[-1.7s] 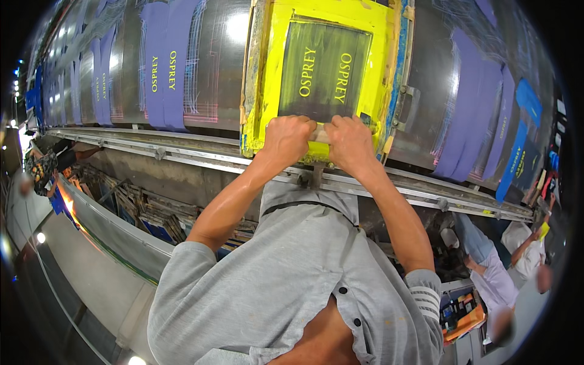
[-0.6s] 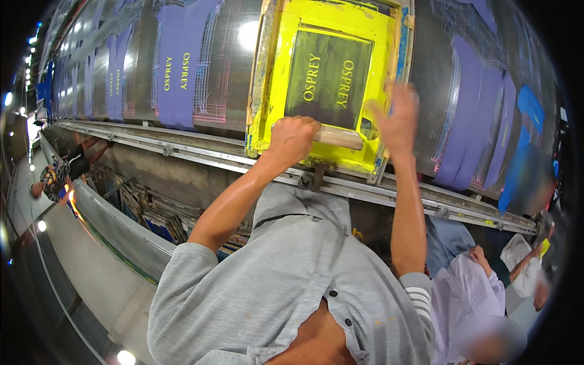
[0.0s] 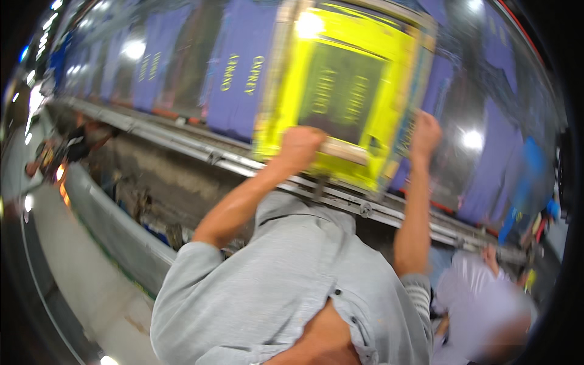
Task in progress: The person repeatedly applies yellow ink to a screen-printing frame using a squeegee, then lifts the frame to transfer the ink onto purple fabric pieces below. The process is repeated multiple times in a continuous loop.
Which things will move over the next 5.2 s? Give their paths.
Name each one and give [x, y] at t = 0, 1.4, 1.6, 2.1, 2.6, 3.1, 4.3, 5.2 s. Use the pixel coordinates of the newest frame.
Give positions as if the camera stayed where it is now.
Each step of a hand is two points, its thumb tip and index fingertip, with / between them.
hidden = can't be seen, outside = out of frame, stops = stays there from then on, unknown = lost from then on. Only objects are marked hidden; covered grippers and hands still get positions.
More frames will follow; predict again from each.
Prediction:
screen-printing frame with yellow ink: [341, 93] [269, 51] [273, 48] [268, 37] [266, 34] [267, 34] [288, 54] [282, 35]
wooden-handled squeegee: [334, 148] [212, 119] [208, 118] [191, 120] [186, 123] [187, 123] [237, 139] [321, 51]
left hand: [312, 144]/[320, 140] [204, 114]/[213, 104] [204, 116]/[208, 105] [190, 117]/[197, 106] [185, 122]/[192, 108] [186, 122]/[193, 108] [222, 137]/[232, 126] [303, 52]/[303, 49]
right hand: [420, 112]/[418, 112] [299, 64]/[299, 66] [295, 63]/[297, 63] [281, 63]/[288, 60] [277, 64]/[286, 62] [279, 63]/[287, 63] [322, 76]/[320, 79] [329, 55]/[331, 55]

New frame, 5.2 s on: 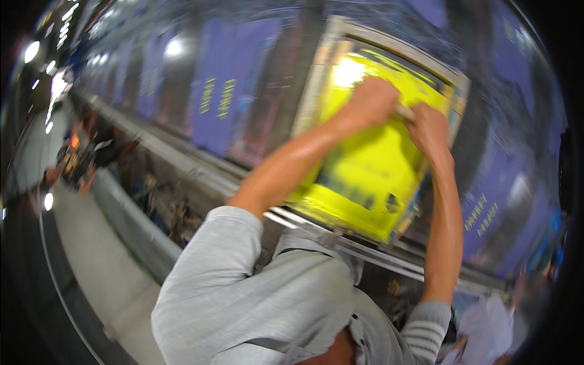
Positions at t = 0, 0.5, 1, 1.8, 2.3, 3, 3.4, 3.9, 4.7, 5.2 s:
screen-printing frame with yellow ink: [376, 141] [376, 141] [376, 141] [376, 141] [368, 126] [352, 93] [327, 89] [335, 95] [457, 155] [468, 164]
wooden-handled squeegee: [402, 111] [388, 151] [369, 160] [372, 150] [367, 166] [350, 136] [330, 143] [328, 145] [388, 217] [405, 233]
left hand: [382, 107]/[383, 103] [369, 147]/[374, 145] [350, 155]/[356, 154] [353, 145]/[360, 142] [354, 163]/[352, 163] [338, 139]/[339, 136] [320, 143]/[320, 143] [321, 148]/[321, 146] [407, 256]/[404, 250] [419, 278]/[417, 264]
right hand: [409, 120]/[411, 119] [397, 160]/[399, 158] [380, 167]/[379, 164] [385, 157]/[384, 154] [437, 141]/[449, 129] [435, 123]/[431, 126] [422, 126]/[417, 134] [427, 131]/[421, 137] [503, 193]/[494, 206] [501, 204]/[494, 216]

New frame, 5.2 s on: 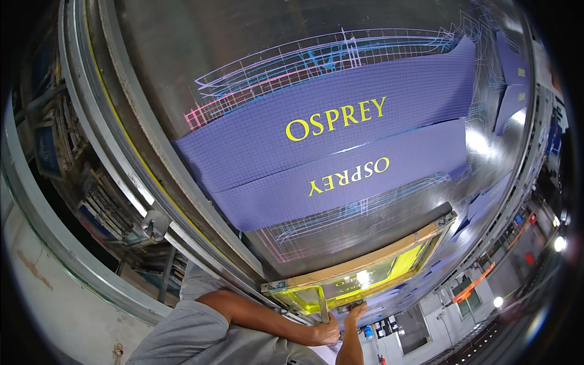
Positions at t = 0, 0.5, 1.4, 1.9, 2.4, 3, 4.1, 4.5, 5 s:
screen-printing frame with yellow ink: [365, 276] [362, 279] [351, 259] [345, 204] [342, 261] [359, 280] stops
wooden-handled squeegee: [324, 308] [321, 313] [321, 297] [320, 253] [297, 277] [380, 249] [337, 267] [354, 257] [326, 272]
left hand: [330, 337]/[328, 329] [324, 338]/[320, 331] [324, 321]/[322, 317] [315, 253]/[313, 251] [291, 274]/[299, 272] [376, 245]/[378, 243] [334, 263]/[336, 262] [351, 254]/[354, 252] [321, 269]/[327, 267]
right hand: [366, 301]/[358, 302] [364, 302]/[355, 303] [358, 283]/[356, 280] [361, 260]/[358, 256] [356, 271]/[353, 266] [373, 259]/[376, 254] [339, 272]/[340, 269] [353, 266]/[353, 262] [327, 277]/[331, 275]

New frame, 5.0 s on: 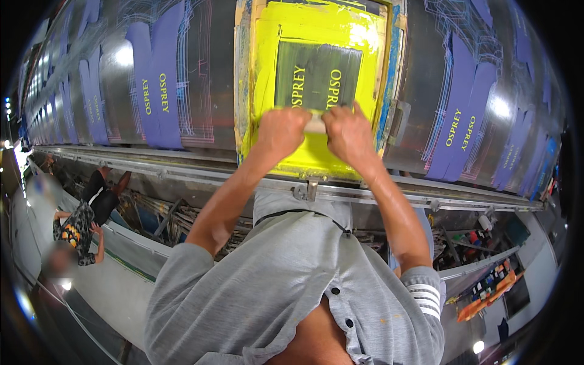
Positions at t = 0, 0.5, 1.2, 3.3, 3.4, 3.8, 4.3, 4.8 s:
screen-printing frame with yellow ink: [318, 84] [339, 76] [282, 73] [278, 90] [278, 90] [278, 90] [278, 90] [308, 68]
wooden-handled squeegee: [315, 124] [341, 128] [278, 130] [280, 118] [279, 127] [286, 69] [279, 135] [314, 124]
left hand: [296, 125]/[307, 117] [321, 130]/[326, 125] [256, 129]/[267, 119] [263, 111]/[269, 107] [263, 128]/[271, 123] [266, 76]/[273, 72] [264, 135]/[268, 130] [298, 125]/[300, 123]
right hand: [333, 129]/[332, 122] [416, 83]/[417, 82] [363, 74]/[362, 76] [300, 109]/[296, 109] [298, 128]/[294, 128] [305, 76]/[305, 75] [298, 136]/[295, 133] [388, 73]/[395, 70]

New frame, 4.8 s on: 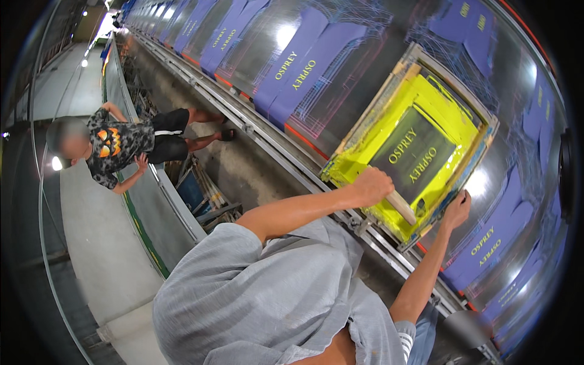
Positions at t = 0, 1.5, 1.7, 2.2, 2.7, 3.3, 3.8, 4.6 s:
screen-printing frame with yellow ink: [412, 151] [482, 228] [485, 226] [481, 230] [480, 233] [484, 229] [473, 217] [424, 141]
wooden-handled squeegee: [393, 198] [450, 282] [452, 280] [446, 282] [444, 282] [445, 272] [438, 264] [401, 202]
left hand: [381, 191]/[382, 190] [458, 313]/[468, 299] [459, 312]/[469, 297] [456, 313]/[464, 299] [453, 308]/[458, 295] [445, 295]/[447, 284] [443, 284]/[442, 273] [388, 200]/[390, 196]
right hand: [464, 190]/[468, 191] [515, 264]/[511, 268] [516, 264]/[511, 268] [514, 265]/[510, 268] [517, 268]/[513, 269] [519, 264]/[516, 264] [513, 256]/[509, 260] [485, 195]/[479, 198]

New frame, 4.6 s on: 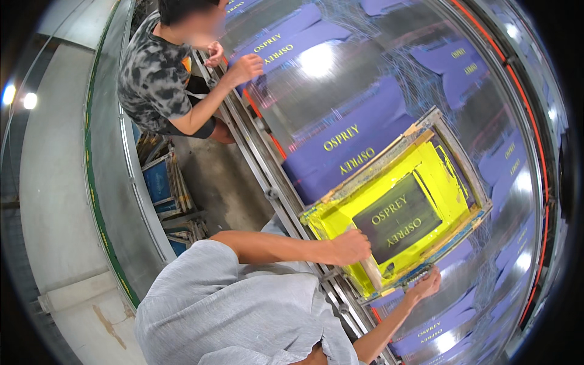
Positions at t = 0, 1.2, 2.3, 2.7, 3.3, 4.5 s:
screen-printing frame with yellow ink: [401, 212] [378, 186] [376, 187] [382, 179] [387, 198] [404, 249]
wooden-handled squeegee: [366, 259] [320, 187] [317, 183] [321, 154] [354, 213] [466, 246]
left hand: [355, 255]/[358, 252] [316, 198]/[318, 191] [318, 190]/[318, 186] [320, 162]/[324, 157] [337, 214]/[340, 207] [459, 232]/[459, 232]
right hand: [437, 268]/[431, 268] [415, 221]/[412, 223] [418, 221]/[416, 223] [419, 201]/[414, 205] [429, 240]/[425, 240] [467, 264]/[470, 254]

